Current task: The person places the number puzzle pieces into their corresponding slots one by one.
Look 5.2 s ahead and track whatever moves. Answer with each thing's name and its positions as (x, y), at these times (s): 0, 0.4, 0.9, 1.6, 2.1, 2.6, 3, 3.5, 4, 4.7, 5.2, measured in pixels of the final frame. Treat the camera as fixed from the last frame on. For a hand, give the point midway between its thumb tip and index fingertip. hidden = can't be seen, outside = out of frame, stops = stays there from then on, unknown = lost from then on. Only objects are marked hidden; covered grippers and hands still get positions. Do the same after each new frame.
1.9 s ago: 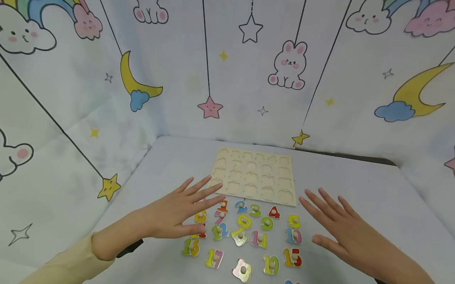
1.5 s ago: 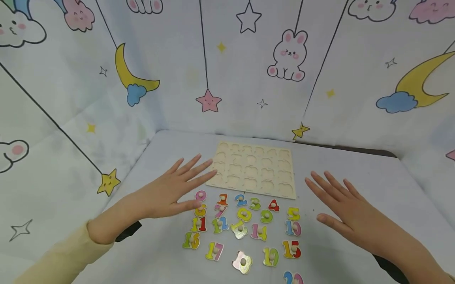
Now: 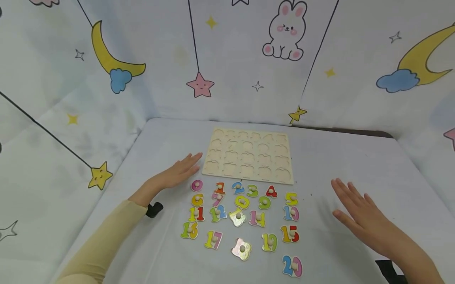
blue and pink number 20 piece: (292, 266) (292, 266) (292, 266) (292, 266) (292, 266) (292, 266) (289, 266) (291, 267) (296, 233) (286, 169) (284, 174)
left hand: (201, 161) (204, 168) (204, 172) (203, 173) unknown
right hand: (336, 197) (325, 210) (305, 232) (288, 260) (287, 266) (294, 263) (285, 261) (288, 272) (300, 231) (291, 166) (287, 169)

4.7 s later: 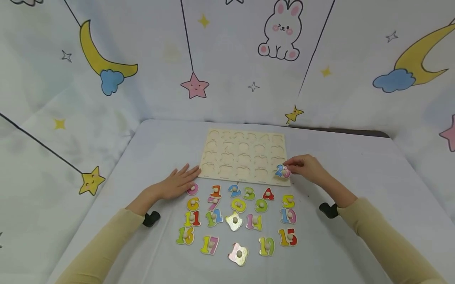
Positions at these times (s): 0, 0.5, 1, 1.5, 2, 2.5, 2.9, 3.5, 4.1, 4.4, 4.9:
yellow and green number 19 piece: (266, 246) (266, 246) (266, 246) (266, 246) (266, 246) (266, 246) (266, 246) (265, 247) (266, 242) (269, 211) (265, 172)
right hand: (288, 167) (284, 171) (282, 173) (282, 175) (281, 183) (268, 212) (267, 234) (265, 251) (264, 244) (270, 209) (268, 169)

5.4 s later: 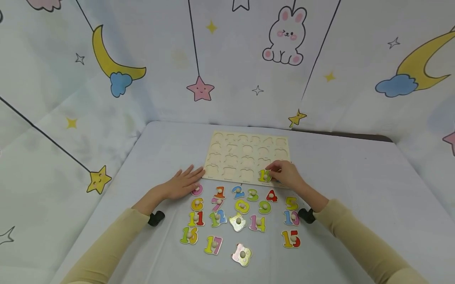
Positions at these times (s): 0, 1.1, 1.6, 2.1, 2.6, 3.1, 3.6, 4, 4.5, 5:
red and yellow number 18 piece: (242, 255) (242, 255) (242, 255) (242, 255) (238, 256) (238, 256) (256, 203) (256, 176) (249, 171) (247, 173)
right hand: (270, 172) (268, 174) (265, 178) (243, 243) (238, 257) (234, 261) (250, 202) (254, 177) (247, 172) (245, 173)

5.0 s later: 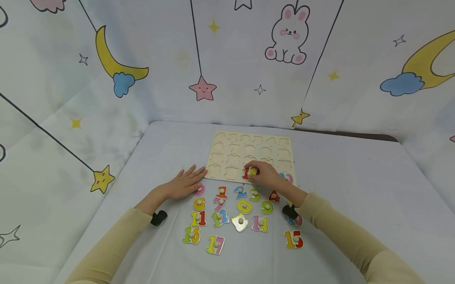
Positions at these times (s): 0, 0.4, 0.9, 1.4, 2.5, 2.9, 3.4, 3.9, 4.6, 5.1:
yellow and pink number 17 piece: (215, 245) (215, 245) (215, 245) (215, 245) (212, 251) (214, 253) (222, 227) (237, 169) (231, 172) (230, 172)
right hand: (248, 173) (248, 173) (247, 175) (243, 185) (210, 252) (209, 256) (220, 224) (239, 168) (233, 168) (232, 171)

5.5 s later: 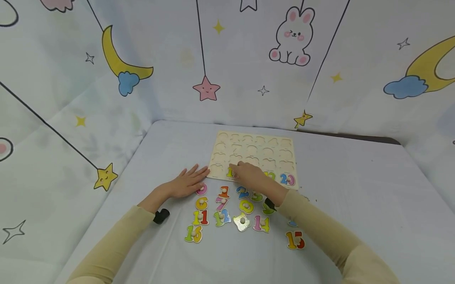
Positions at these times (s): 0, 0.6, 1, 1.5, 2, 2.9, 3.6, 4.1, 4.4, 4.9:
green and yellow number 16 piece: (193, 234) (193, 234) (192, 234) (189, 239) (188, 243) (221, 169) (216, 169) stops
right hand: (232, 175) (198, 230) (194, 233) (192, 232) (190, 240) (225, 167) (220, 165) (218, 168) (217, 169) (239, 182)

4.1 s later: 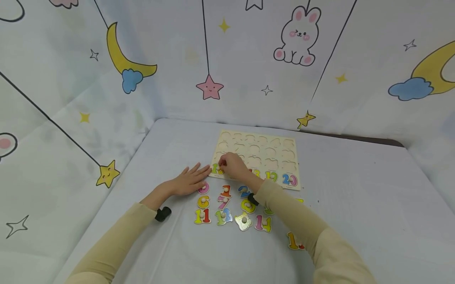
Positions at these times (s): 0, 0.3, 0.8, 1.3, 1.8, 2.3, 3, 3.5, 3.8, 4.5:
yellow and red number 15 piece: (296, 242) (296, 242) (296, 242) (296, 242) (303, 250) (300, 246) (303, 190) (294, 164) (292, 165) (291, 165)
right hand: (221, 168) (219, 169) (241, 182) (294, 232) (302, 245) (297, 253) (305, 188) (299, 161) (297, 161) (294, 163)

